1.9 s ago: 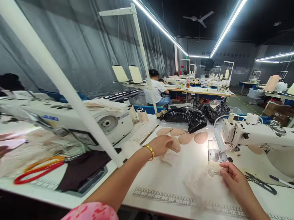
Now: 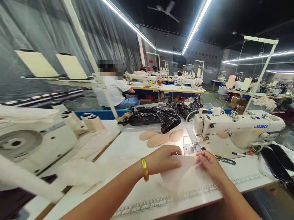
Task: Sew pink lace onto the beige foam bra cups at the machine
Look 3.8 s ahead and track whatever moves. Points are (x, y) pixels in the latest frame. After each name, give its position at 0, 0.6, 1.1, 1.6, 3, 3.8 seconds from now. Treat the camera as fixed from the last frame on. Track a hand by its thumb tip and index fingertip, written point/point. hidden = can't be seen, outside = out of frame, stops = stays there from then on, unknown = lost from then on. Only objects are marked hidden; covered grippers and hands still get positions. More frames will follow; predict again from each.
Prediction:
pale pink lace piece: (181, 185) (177, 195) (174, 151) (171, 151) (175, 147) (174, 145)
beige foam bra cup: (181, 171) (184, 183) (183, 161) (190, 157) (189, 150) (188, 146)
left hand: (176, 165)/(178, 162) (185, 176)/(187, 168) (177, 170)/(176, 174) (187, 162)/(184, 168) unknown
right hand: (199, 153)/(196, 157) (196, 171)/(192, 164) (190, 164)/(185, 168) (201, 161)/(194, 164) (200, 156)/(195, 157) (201, 155)/(196, 155)

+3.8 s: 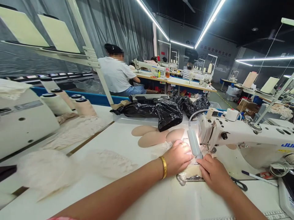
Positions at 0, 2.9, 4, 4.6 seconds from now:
pale pink lace piece: (171, 149) outside (194, 193) (193, 193)
beige foam bra cup: (188, 154) hidden (192, 169) (195, 168)
left hand: (190, 160)/(192, 159) outside (183, 184)/(185, 190) (184, 183)/(186, 190)
right hand: (203, 167)/(196, 165) (199, 211)/(193, 213) (207, 168)/(196, 168) (207, 168)/(196, 167)

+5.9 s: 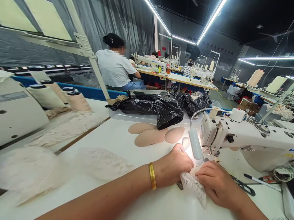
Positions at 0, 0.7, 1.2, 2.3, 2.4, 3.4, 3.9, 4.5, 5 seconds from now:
pale pink lace piece: (194, 185) (197, 175) (200, 173) (194, 177) (192, 177) (194, 170) (193, 169) (192, 167) (186, 152)
beige foam bra cup: (193, 167) (192, 158) (189, 150) (196, 171) (195, 170) (196, 168) (195, 167) (194, 166) (189, 156)
right hand: (206, 182)/(195, 187) (210, 169)/(203, 168) (211, 162)/(204, 160) (211, 170)/(198, 166) (209, 169)/(197, 165) (211, 165)/(201, 158) (212, 161)/(206, 156) (210, 168)/(202, 165) (207, 174)/(199, 176)

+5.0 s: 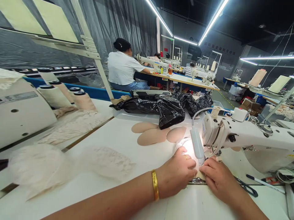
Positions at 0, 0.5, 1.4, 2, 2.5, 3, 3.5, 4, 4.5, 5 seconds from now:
pale pink lace piece: (187, 152) (187, 144) (185, 139) stops
beige foam bra cup: (191, 155) (190, 147) hidden hidden hidden hidden hidden hidden hidden hidden
pale pink lace piece: (109, 163) (109, 163) outside (152, 214) (156, 183) (159, 183) (163, 198) (159, 209) (167, 162) (166, 159)
beige foam bra cup: (152, 137) (152, 137) (152, 137) (152, 137) (152, 137) (169, 133) (167, 173) (168, 180) (171, 158) (186, 168)
left hand: (185, 176)/(187, 178) (190, 159)/(192, 162) (129, 180)/(126, 187) (158, 183)/(154, 181) (167, 148)/(167, 143) (182, 134)/(182, 131) (167, 163)/(169, 155) (178, 197)/(191, 163) (153, 160)/(152, 174) (182, 174)/(179, 181)
right hand: (209, 173)/(201, 175) (208, 167)/(199, 164) outside/(172, 182) (178, 200)/(179, 187) (182, 176)/(183, 181) (183, 171)/(184, 175) (193, 165)/(187, 170) (182, 188)/(183, 176) (193, 177)/(183, 173) (200, 174)/(189, 177)

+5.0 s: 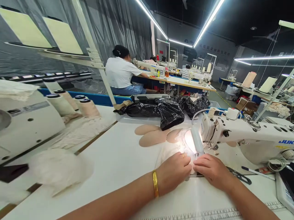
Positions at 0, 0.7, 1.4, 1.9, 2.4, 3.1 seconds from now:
pale pink lace piece: (169, 156) (167, 159) (174, 143) stops
beige foam bra cup: (187, 164) (189, 167) (190, 157) (191, 152) stops
left hand: (184, 168)/(182, 175) (190, 169)/(188, 174) (192, 162)/(192, 161) (193, 161)/(193, 158) (193, 160)/(193, 159) (191, 154)/(193, 157)
right hand: (200, 167)/(191, 171) (205, 167)/(194, 170) (205, 164)/(196, 165) (206, 164)/(197, 162) (207, 163)/(197, 163) (207, 163)/(199, 163)

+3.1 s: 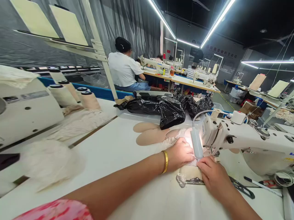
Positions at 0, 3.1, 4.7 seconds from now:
pale pink lace piece: (175, 143) (150, 153) (150, 153)
beige foam bra cup: (190, 155) (157, 170) (157, 170)

